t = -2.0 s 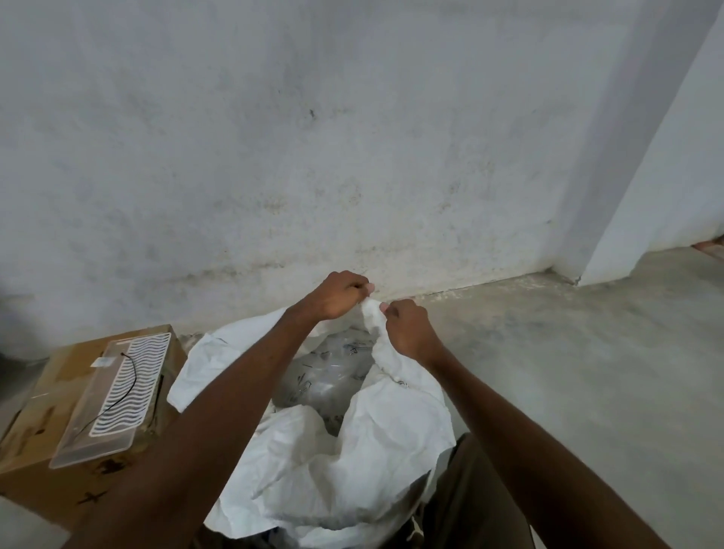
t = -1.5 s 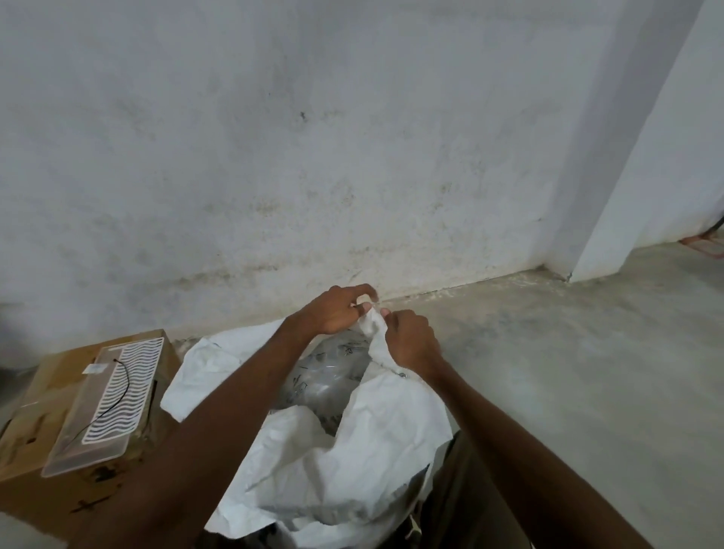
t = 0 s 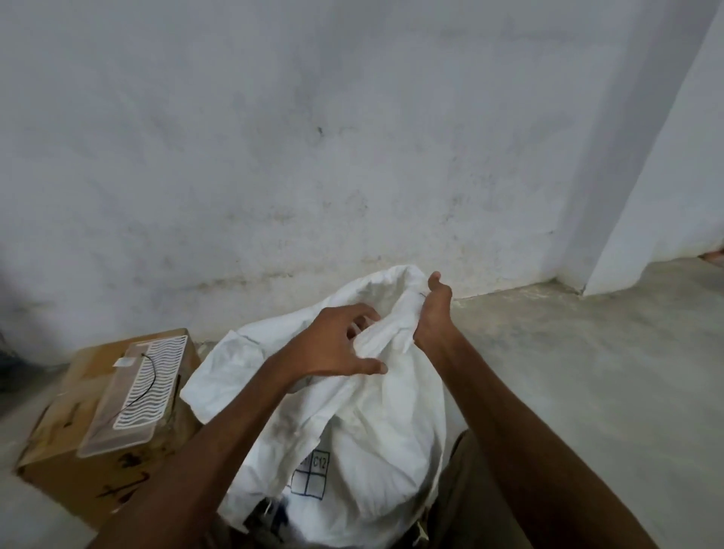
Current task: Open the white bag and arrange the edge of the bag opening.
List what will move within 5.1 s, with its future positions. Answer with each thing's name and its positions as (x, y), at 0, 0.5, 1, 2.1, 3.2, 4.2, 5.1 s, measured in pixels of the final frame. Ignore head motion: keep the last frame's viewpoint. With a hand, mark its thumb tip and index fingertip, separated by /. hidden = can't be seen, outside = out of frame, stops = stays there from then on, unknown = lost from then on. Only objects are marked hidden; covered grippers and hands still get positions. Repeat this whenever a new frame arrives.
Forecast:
white woven sack: (334, 413) (333, 422) (332, 448) (334, 446) (329, 443) (319, 436) (321, 433)
left hand: (386, 369)/(383, 325) (326, 326)/(334, 323) (317, 327)/(339, 328) (327, 373)/(326, 353) (304, 372)/(300, 365) (282, 367)/(282, 366) (280, 402)/(278, 369)
right hand: (431, 272)/(404, 290) (396, 341)/(392, 280) (411, 325)/(392, 318) (414, 340)/(410, 330) (346, 387)/(342, 345) (310, 387)/(313, 363) (292, 392)/(289, 374)

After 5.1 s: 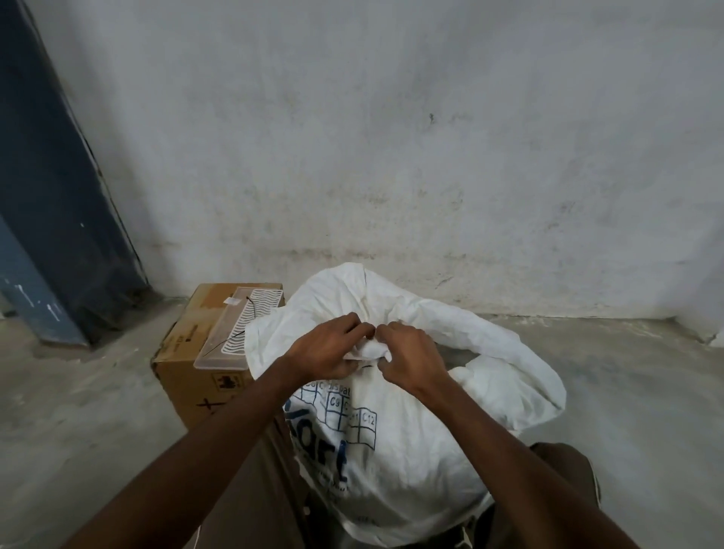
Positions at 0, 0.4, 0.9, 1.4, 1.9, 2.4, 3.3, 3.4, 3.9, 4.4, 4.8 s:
left hand: (367, 363)/(369, 332) (330, 343)/(327, 338) (313, 346)/(297, 343) (314, 339)/(322, 331) (317, 303)/(311, 323) (305, 335)/(320, 337) (291, 316)/(311, 321) (298, 316)/(309, 325) (316, 357)/(298, 326) (306, 352)/(296, 338) (319, 333)/(304, 308)
right hand: (381, 356)/(380, 339) (360, 371)/(375, 333) (361, 368)/(360, 351) (339, 366)/(357, 335) (323, 367)/(333, 350) (303, 380)/(326, 366) (322, 347)/(326, 341) (341, 346)/(329, 307) (324, 334)/(315, 320) (343, 329)/(336, 313) (347, 331)/(331, 303)

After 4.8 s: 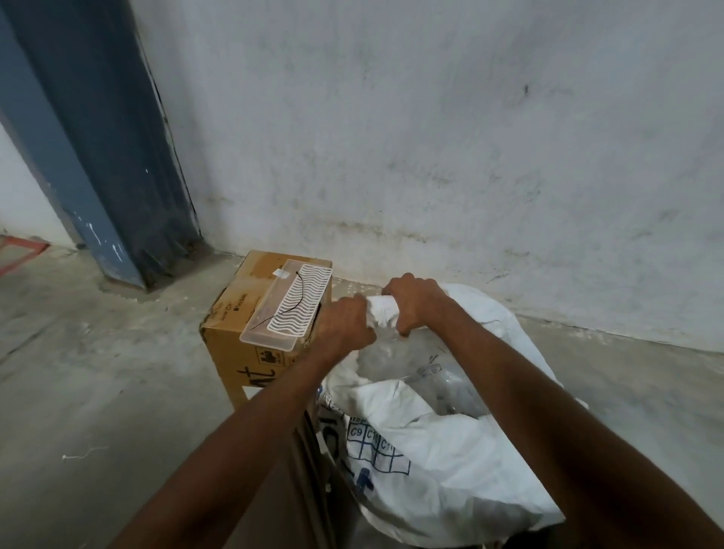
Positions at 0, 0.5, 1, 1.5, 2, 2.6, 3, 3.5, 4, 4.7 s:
left hand: (371, 331)/(357, 300) (384, 344)/(380, 282) (370, 330)/(362, 319) (401, 316)/(393, 304) (419, 336)/(430, 302) (446, 352)/(460, 316) (441, 342)/(440, 322) (463, 338)/(458, 326) (481, 343)/(482, 325) (502, 367)/(502, 350)
right hand: (401, 334)/(387, 299) (412, 323)/(411, 302) (432, 330)/(426, 305) (432, 336)/(428, 305) (458, 328)/(456, 323) (478, 351)/(476, 334) (482, 363)/(489, 342) (496, 360)/(509, 332) (510, 368)/(522, 342) (524, 371)/(538, 355)

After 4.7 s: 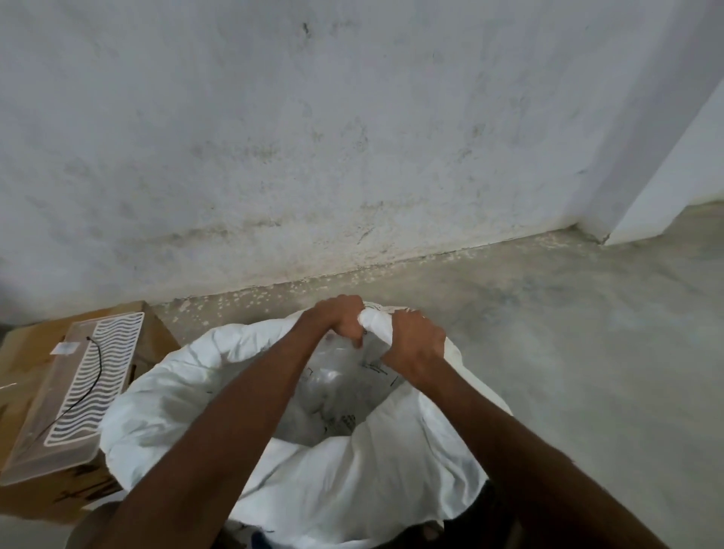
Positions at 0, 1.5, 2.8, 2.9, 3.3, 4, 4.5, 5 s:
white woven sack: (317, 430) (314, 438) (316, 474) (311, 475) (303, 479) (313, 498) (312, 476) (307, 471)
left hand: (363, 350)/(360, 329) (433, 448)/(408, 370) (364, 377)/(375, 365) (368, 388)/(377, 368) (341, 440)/(341, 378) (338, 460)/(334, 421) (328, 437)/(331, 437) (304, 434)/(314, 444)
right hand: (383, 346)/(392, 322) (402, 315)/(398, 317) (397, 342)/(392, 356) (397, 344)/(396, 347) (424, 354)/(398, 347) (398, 407)/(379, 402) (372, 421)/(373, 404) (355, 473)/(350, 414)

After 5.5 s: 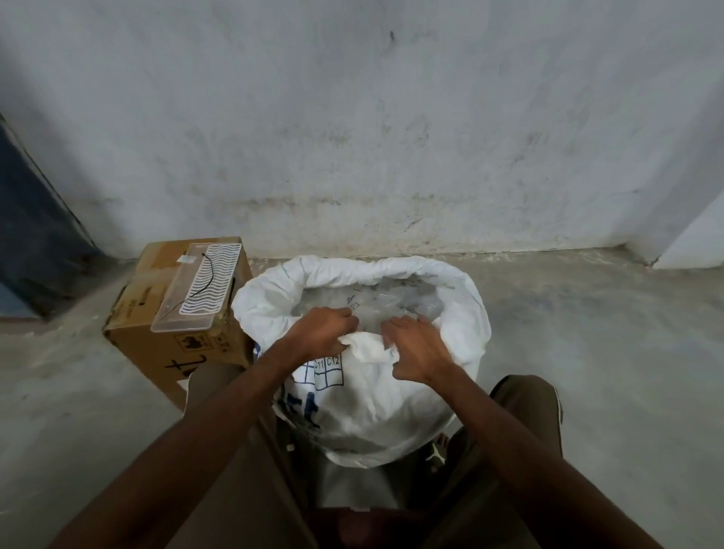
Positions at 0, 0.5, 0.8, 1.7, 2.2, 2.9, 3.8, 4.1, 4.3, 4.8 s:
white woven sack: (364, 353) (365, 353) (362, 349) (358, 346) (359, 346) (360, 349) (362, 351) (358, 347) (356, 345) (351, 340)
left hand: (342, 344)/(344, 333) (332, 373)/(340, 331) (322, 367)/(322, 352) (296, 383)/(305, 372) (295, 381)/(306, 370) (335, 393)/(341, 375) (445, 385)/(434, 349) (450, 364)/(432, 330) (458, 354)/(440, 325) (435, 360)/(442, 337)
right hand: (399, 367)/(390, 342) (382, 368)/(371, 351) (347, 379)/(354, 338) (331, 388)/(334, 370) (342, 403)/(331, 373) (406, 395)/(385, 365) (442, 353)/(484, 357) (452, 336)/(446, 335) (465, 317)/(449, 313) (462, 300)/(462, 319)

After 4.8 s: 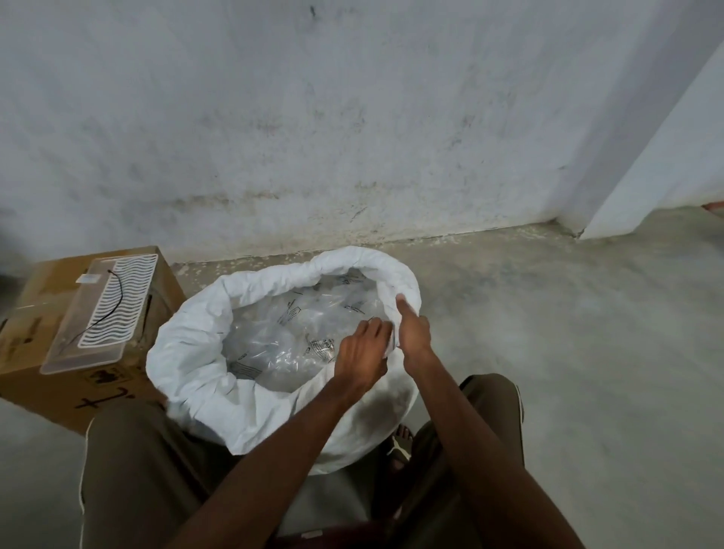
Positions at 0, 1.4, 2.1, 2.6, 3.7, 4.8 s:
white woven sack: (288, 353) (299, 349) (295, 350) (294, 359) (293, 366) (301, 368)
left hand: (379, 362)/(384, 338) (398, 278)/(388, 282) (396, 351)/(383, 332) (387, 385)/(379, 373) (355, 415)/(349, 364) (292, 424)/(304, 400)
right hand: (401, 298)/(404, 316) (392, 297)/(409, 306) (416, 305)/(403, 309) (411, 333)/(402, 354) (405, 364)/(387, 369) (326, 441)/(321, 396)

